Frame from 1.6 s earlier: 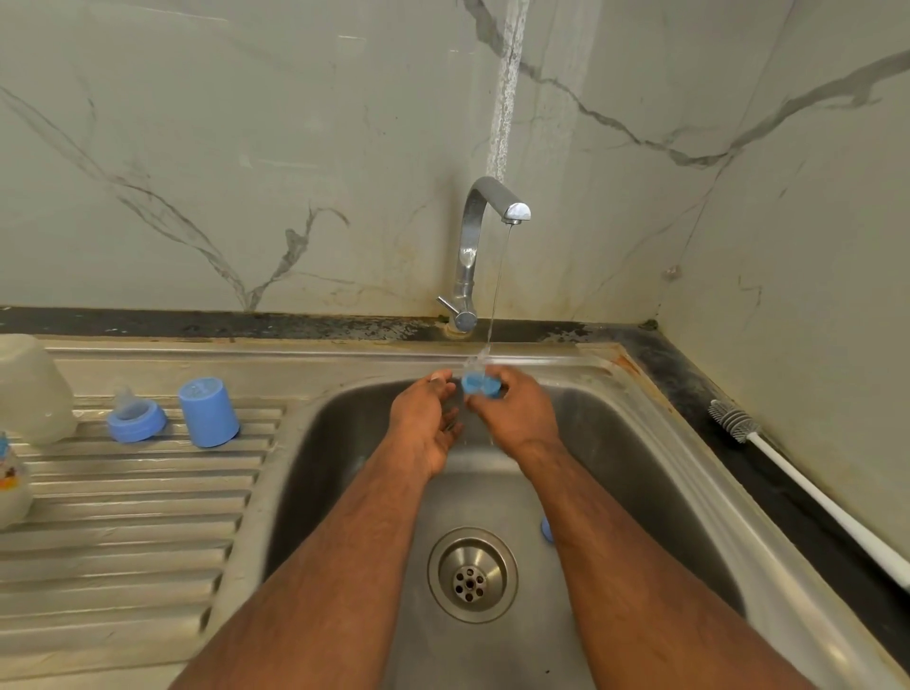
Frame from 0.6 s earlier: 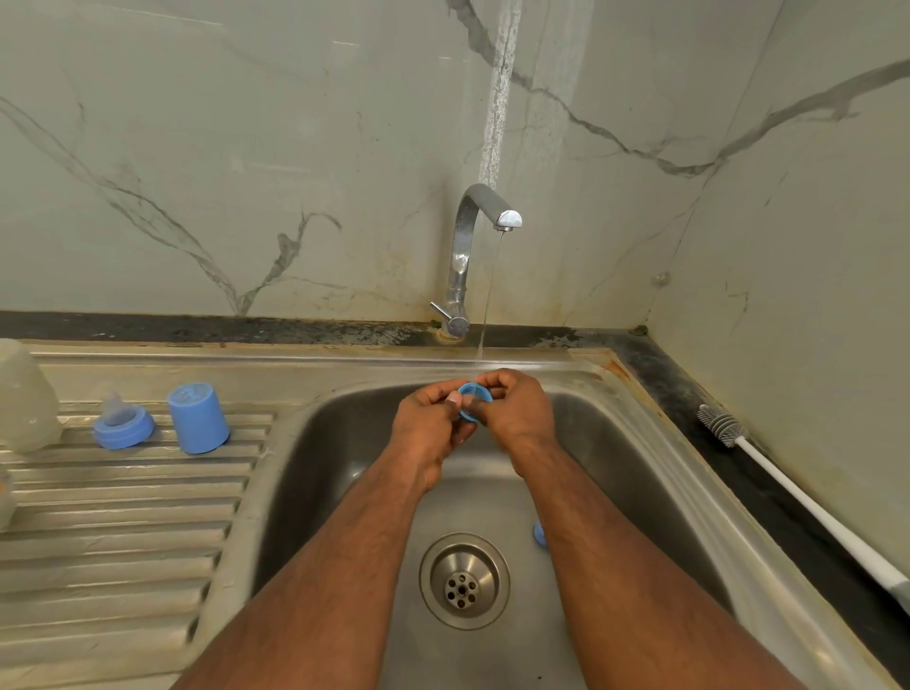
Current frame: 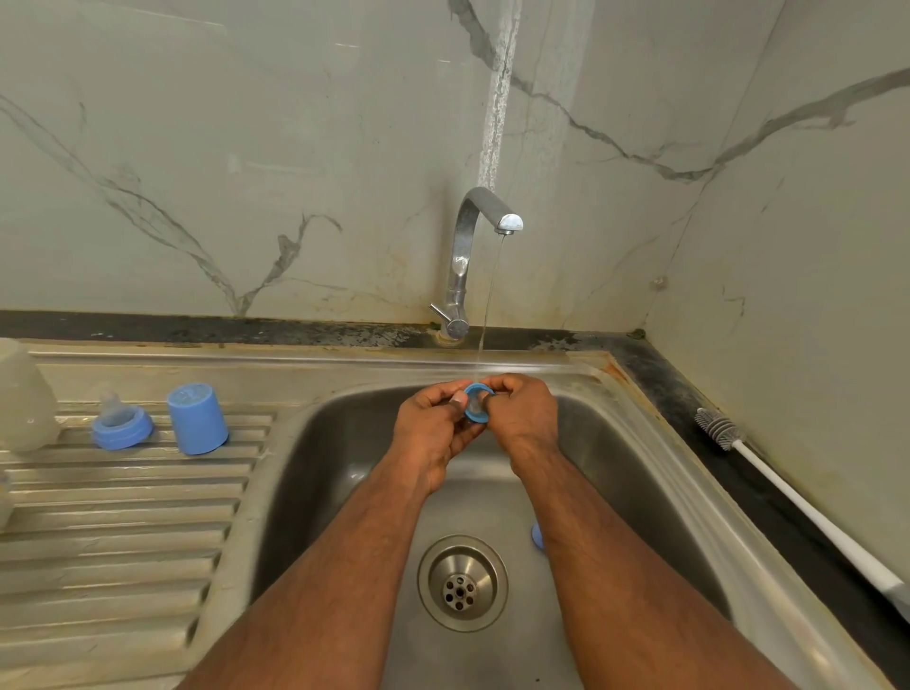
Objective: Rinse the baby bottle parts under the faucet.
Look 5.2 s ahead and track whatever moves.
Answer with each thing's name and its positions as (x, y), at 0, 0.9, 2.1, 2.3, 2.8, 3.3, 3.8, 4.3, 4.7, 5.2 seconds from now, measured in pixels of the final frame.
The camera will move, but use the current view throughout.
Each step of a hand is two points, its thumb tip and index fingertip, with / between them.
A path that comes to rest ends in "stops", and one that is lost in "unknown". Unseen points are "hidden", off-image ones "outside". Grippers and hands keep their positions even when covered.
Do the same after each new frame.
turquoise collar ring with nipple: (476, 403) (477, 405) (457, 394) (463, 384) (464, 387) (467, 387) (464, 385) (467, 383) (465, 384) (474, 369)
left hand: (464, 399)/(474, 387) (465, 402)/(474, 392) (434, 387)/(450, 383) (456, 377)/(471, 389) (453, 388)/(468, 387) (456, 391)/(459, 378) (434, 379)/(452, 375) (436, 384)/(466, 389) (443, 381)/(456, 376) (430, 378)/(442, 375)
right hand: (483, 392)/(483, 381) (484, 399)/(479, 386) (438, 393)/(468, 360) (450, 395)/(461, 372) (467, 381)/(469, 363) (478, 369)/(471, 370) (458, 387)/(475, 373) (459, 392)/(472, 355) (455, 394)/(476, 375) (459, 381)/(468, 371)

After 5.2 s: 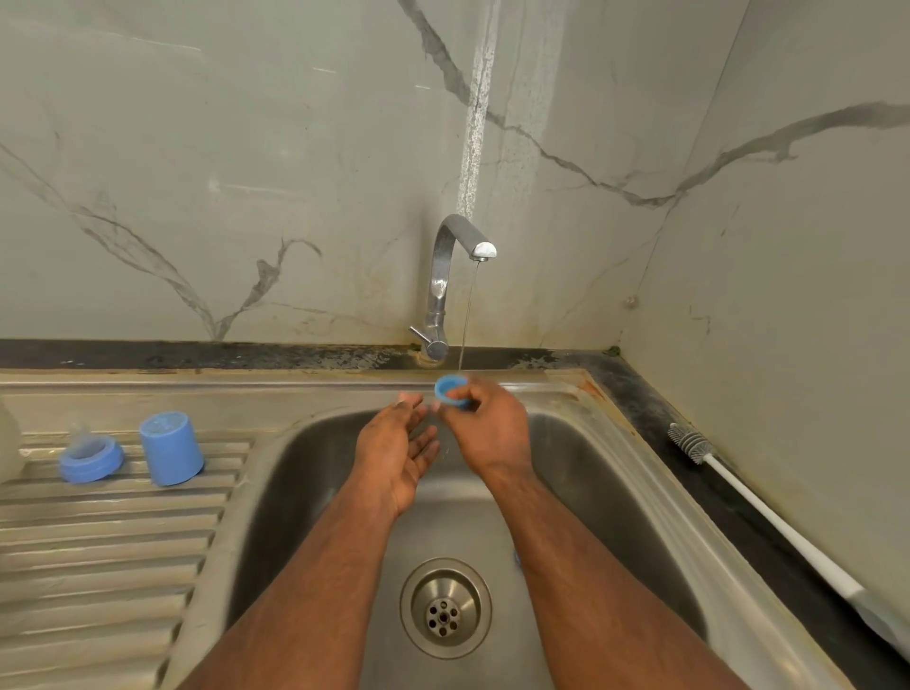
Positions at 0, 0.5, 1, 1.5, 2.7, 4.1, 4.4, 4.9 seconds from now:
turquoise collar ring with nipple: (454, 390) (444, 405) (461, 413) (456, 417) (443, 398) (448, 396) (442, 401) (88, 491)
left hand: (410, 400)/(422, 396) (417, 406)/(434, 398) (441, 414)/(458, 408) (439, 412)/(455, 409) (375, 564)/(366, 521) (437, 401)/(449, 399) (434, 424)/(438, 422) unknown
right hand: (439, 402)/(447, 392) (435, 411)/(443, 397) (449, 405)/(457, 391) (456, 404)/(458, 399) (439, 406)/(452, 397) (462, 393)/(463, 376) (455, 396)/(456, 388) (87, 486)/(95, 468)

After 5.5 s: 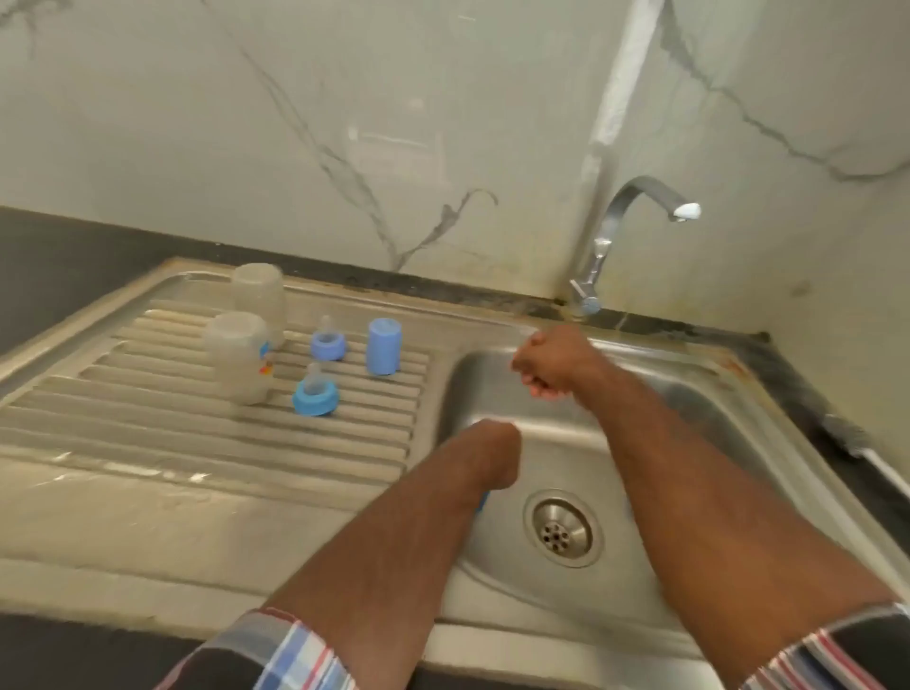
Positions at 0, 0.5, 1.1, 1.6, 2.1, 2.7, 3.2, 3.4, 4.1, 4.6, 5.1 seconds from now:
dark blue dome cap: (483, 499) (552, 431) (622, 359) (614, 348) (621, 346) (624, 339) (588, 323) (558, 324) (391, 387) stops
small clear baby bottle: hidden hidden hidden (707, 552) (707, 552) (707, 552) (707, 552) (707, 552) (707, 552) (628, 449) (616, 360)
left hand: (496, 462)/(491, 453) (551, 437)/(540, 412) (602, 367)/(597, 335) (577, 362)/(583, 331) (584, 340)/(597, 355) (627, 342)/(617, 314) (578, 344)/(585, 307) (543, 335)/(561, 304) (369, 387)/(380, 351) (613, 459)/(617, 417) (598, 387)/(613, 349)
right hand: (518, 369)/(523, 375) (599, 362)/(586, 349) (602, 343)/(613, 344) (595, 347)/(618, 329) (600, 345)/(624, 329) (640, 340)/(615, 347) (594, 341)/(589, 311) (564, 354)/(556, 314) (484, 418)/(485, 405) (644, 472)/(646, 442) (629, 341)/(624, 355)

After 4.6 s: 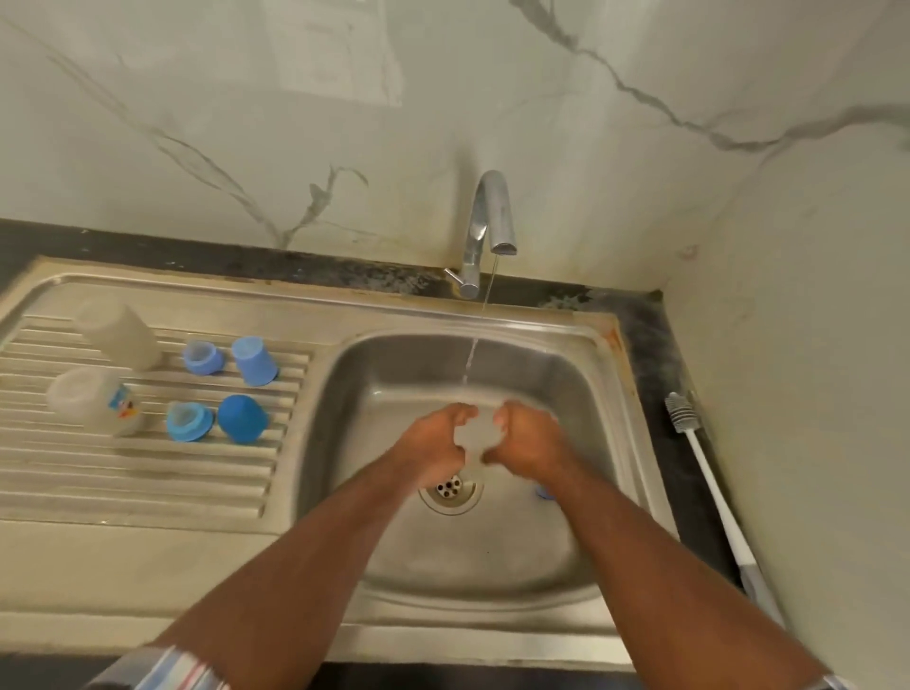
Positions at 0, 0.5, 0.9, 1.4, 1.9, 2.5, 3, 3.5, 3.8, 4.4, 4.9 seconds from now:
small clear baby bottle: (479, 438) (466, 367) (479, 324) (485, 340) (466, 327) (466, 334) (468, 330) (460, 332) (469, 312) (477, 350) (435, 394)
left hand: (458, 455)/(473, 410) (448, 393)/(466, 355) (478, 294)/(489, 311) (465, 329)/(477, 320) (432, 312)/(443, 317) (458, 318)/(458, 320) (480, 348)/(471, 291) (446, 289)/(450, 280) (458, 276)/(465, 270) (490, 315)/(493, 341) (448, 346)/(439, 375)
right hand: (487, 460)/(498, 429) (480, 346)/(485, 351) (487, 324)/(507, 305) (464, 336)/(495, 303) (446, 332)/(467, 301) (477, 318)/(481, 309) (491, 313)/(467, 331) (432, 340)/(468, 285) (446, 332)/(479, 277) (497, 305)/(479, 322) (442, 421)/(441, 358)

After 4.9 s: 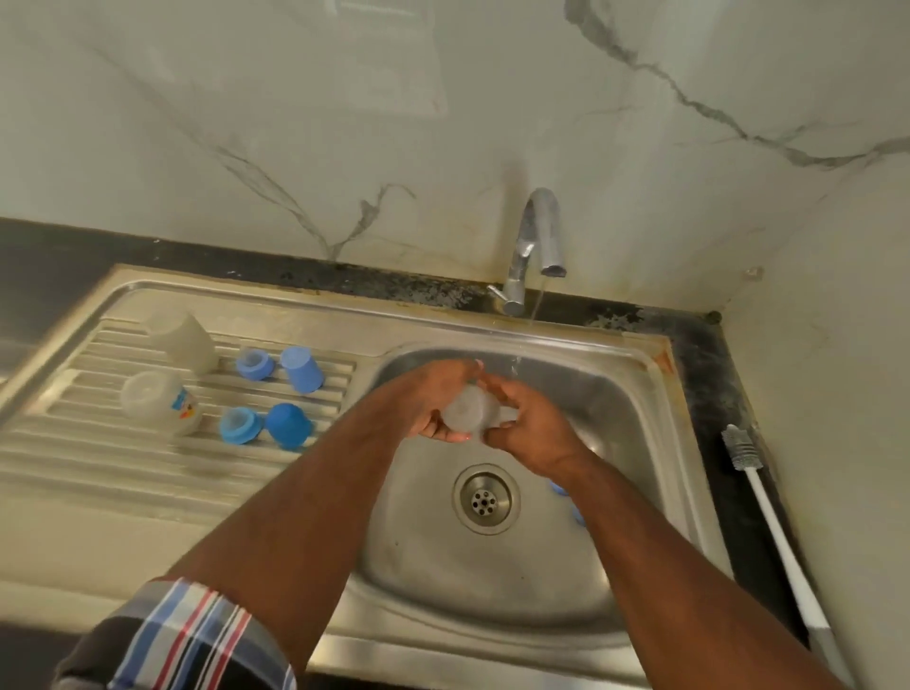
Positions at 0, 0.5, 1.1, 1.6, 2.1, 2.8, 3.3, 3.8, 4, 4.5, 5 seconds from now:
small clear baby bottle: (471, 411) (257, 428) (159, 457) (158, 468) stops
light blue collar ring with nipple: (557, 487) (557, 487) (557, 487) (557, 487) (557, 487) (500, 430) (484, 388) (501, 385) (513, 384) (520, 382) (467, 366)
light blue cylindrical cap: (579, 515) (579, 515) (579, 515) (579, 515) (556, 470) (525, 409) (505, 365) (529, 356) (540, 360) (545, 375) (508, 360)
left hand: (486, 365)/(476, 394) (244, 462)/(226, 426) (162, 496)/(80, 440) (321, 461)/(303, 409) (535, 498)/(545, 460) (510, 436)/(508, 430) (488, 370)/(497, 375) (505, 364)/(516, 363) (513, 367)/(523, 367) (519, 360)/(523, 344) (463, 340)/(463, 326)
right hand: (477, 440)/(479, 376) (240, 477)/(244, 433) (142, 502)/(154, 445) (329, 453)/(323, 433) (565, 494)/(579, 482) (514, 417)/(528, 402) (504, 345)/(505, 350) (520, 351)/(536, 330) (531, 371)/(560, 362) (523, 398)/(543, 369) (490, 370)/(506, 340)

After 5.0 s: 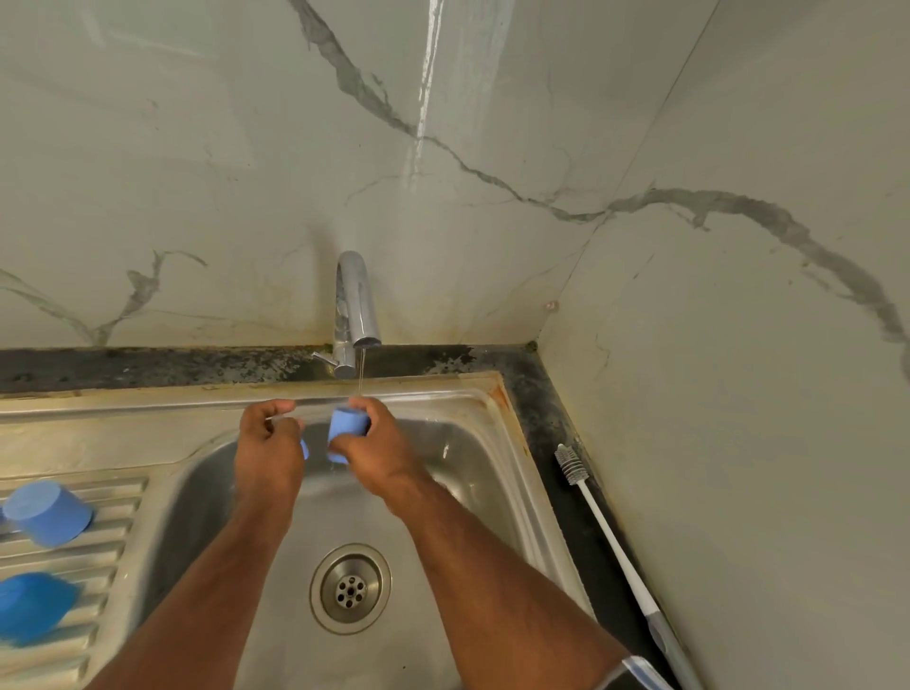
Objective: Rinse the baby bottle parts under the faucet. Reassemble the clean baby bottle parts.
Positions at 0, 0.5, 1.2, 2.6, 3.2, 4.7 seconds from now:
light blue collar ring with nipple: (301, 448) (321, 447) (349, 446) outside outside outside
light blue cylindrical cap: (347, 432) (345, 432) (351, 413) outside outside hidden
left hand: (293, 419)/(291, 403) (314, 369)/(310, 347) (346, 361)/(348, 341) outside outside outside
right hand: (329, 447)/(344, 408) (353, 413)/(339, 415) (337, 431)/(358, 397) outside outside outside

